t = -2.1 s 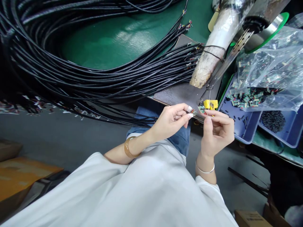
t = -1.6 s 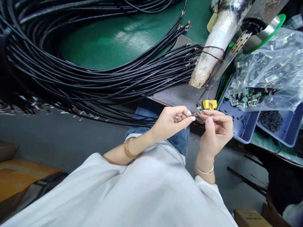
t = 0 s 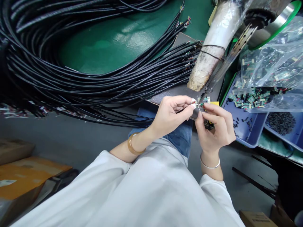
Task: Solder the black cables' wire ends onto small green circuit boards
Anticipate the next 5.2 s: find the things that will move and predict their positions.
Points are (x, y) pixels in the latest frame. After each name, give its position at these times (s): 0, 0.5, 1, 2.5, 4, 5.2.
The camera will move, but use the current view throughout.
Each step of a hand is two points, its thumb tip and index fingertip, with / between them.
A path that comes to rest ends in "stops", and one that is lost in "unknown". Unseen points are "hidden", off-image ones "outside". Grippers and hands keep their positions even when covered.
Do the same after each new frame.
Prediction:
small green circuit board: (203, 103) (202, 103) (201, 103) (199, 103) (203, 115) (200, 122)
black cable: (186, 106) (185, 106) (184, 107) (183, 106) (185, 117) (181, 123)
left hand: (198, 107)/(197, 108) (197, 108)/(195, 110) (195, 108)/(194, 111) (193, 107)/(193, 110) (196, 120)/(196, 117) (192, 125)/(194, 125)
right hand: (199, 114)/(200, 115) (200, 115)/(199, 118) (197, 116)/(198, 119) (198, 114)/(199, 118) (209, 115)/(212, 116) (204, 121)/(204, 119)

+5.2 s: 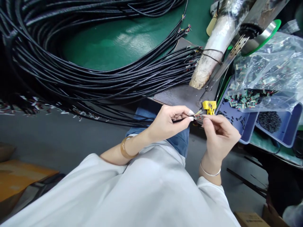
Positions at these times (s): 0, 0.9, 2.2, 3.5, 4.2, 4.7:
small green circuit board: (200, 117) (196, 115) (194, 117) (199, 121) (201, 104) (204, 101)
black cable: (183, 119) (184, 115) (182, 117) (183, 119) (186, 104) (189, 100)
left hand: (193, 120)/(194, 121) (192, 118)/(191, 120) (194, 119)/(189, 121) (194, 124)/(190, 124) (195, 106)/(191, 110) (197, 101)/(194, 105)
right hand: (204, 117)/(203, 115) (199, 120)/(198, 111) (197, 122)/(194, 114) (203, 116)/(200, 114) (201, 114)/(203, 113) (204, 110)/(205, 109)

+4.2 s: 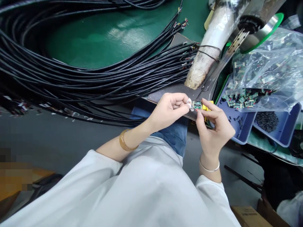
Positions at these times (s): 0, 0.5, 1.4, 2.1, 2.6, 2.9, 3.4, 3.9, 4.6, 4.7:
left hand: (192, 107)/(188, 111) (194, 102)/(190, 106) (192, 105)/(190, 107) (192, 106)/(188, 107) (191, 106)/(188, 107) (191, 107)/(189, 107) (193, 106)/(189, 108) (193, 107)/(189, 108) (192, 109)/(187, 110) (194, 114)/(188, 116)
right hand: (198, 115)/(200, 115) (201, 111)/(202, 111) (201, 111)/(200, 112) (202, 111)/(201, 114) (199, 113)/(200, 118) (200, 112)/(200, 115) stops

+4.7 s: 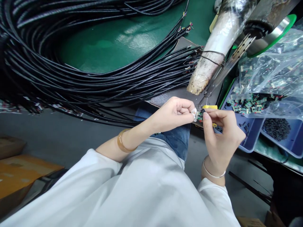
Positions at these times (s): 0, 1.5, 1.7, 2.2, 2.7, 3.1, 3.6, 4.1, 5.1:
small green circuit board: (200, 115) (196, 119) (194, 121) (197, 113) (199, 111) (199, 110) (199, 110) (199, 118) (193, 123)
black cable: (187, 113) (180, 118) (178, 118) (181, 113) (184, 112) (184, 110) (185, 107) (181, 115) (179, 121)
thin silver solder wire: (207, 101) hidden hidden hidden (219, 96) (218, 96) (220, 96) hidden hidden
left hand: (196, 119)/(189, 121) (191, 123)/(186, 120) (191, 122)/(184, 121) (191, 110)/(188, 115) (194, 110)/(190, 114) (194, 108)/(190, 112) (196, 111)/(191, 111) (192, 118)/(189, 120) (191, 127)/(186, 125)
right hand: (204, 116)/(207, 117) (194, 130)/(190, 122) (217, 134)/(231, 125) (197, 119)/(199, 120) (199, 117)/(202, 119) (199, 117)/(201, 117) (198, 120)/(199, 121) (200, 122)/(201, 125) (197, 126)/(195, 119)

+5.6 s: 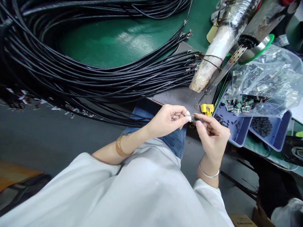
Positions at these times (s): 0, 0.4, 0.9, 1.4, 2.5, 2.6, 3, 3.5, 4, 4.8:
small green circuit board: (195, 120) (192, 120) (195, 115) (197, 113) (200, 107) (200, 107) (201, 108) (199, 109) (199, 117) (191, 125)
black cable: (182, 117) (181, 117) (180, 113) (181, 112) (184, 105) (184, 105) (185, 105) (184, 107) (184, 112) (181, 120)
left hand: (193, 121)/(187, 122) (193, 121)/(187, 122) (191, 116)/(186, 118) (190, 113)/(187, 117) (194, 106)/(190, 110) (194, 107)/(189, 111) (194, 106)/(190, 110) (192, 109)/(187, 112) (195, 117)/(189, 116) (192, 126)/(186, 124)
right hand: (196, 122)/(194, 116) (195, 121)/(194, 117) (239, 136)/(234, 125) (197, 117)/(198, 119) (199, 112)/(201, 114) (199, 113)/(201, 115) (199, 113)/(201, 114) (197, 115)/(199, 116) (210, 115)/(210, 117) (195, 124)/(191, 121)

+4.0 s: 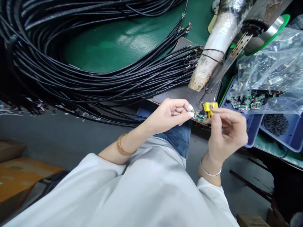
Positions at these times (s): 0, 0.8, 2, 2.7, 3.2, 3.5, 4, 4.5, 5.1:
small green circuit board: (201, 117) (192, 126) (200, 108) (200, 109) (201, 108) (201, 108) (199, 138) (196, 150) (191, 114)
black cable: (184, 113) (181, 121) (184, 109) (185, 106) (187, 105) (186, 104) (187, 132) (188, 150) (173, 125)
thin silver solder wire: (216, 95) (217, 95) (220, 88) (221, 88) (221, 87) (223, 86) hidden hidden (265, 95)
left hand: (196, 117)/(190, 116) (193, 127)/(186, 125) (195, 108)/(194, 111) (197, 109)/(195, 112) (198, 108)/(194, 112) (198, 110)/(192, 112) (196, 138)/(192, 137) (188, 152)/(185, 157) (184, 118)/(180, 121)
right hand: (212, 115)/(213, 117) (197, 125)/(192, 122) (200, 112)/(202, 114) (199, 114)/(201, 116) (201, 114)/(202, 115) (201, 115)/(202, 116) unknown

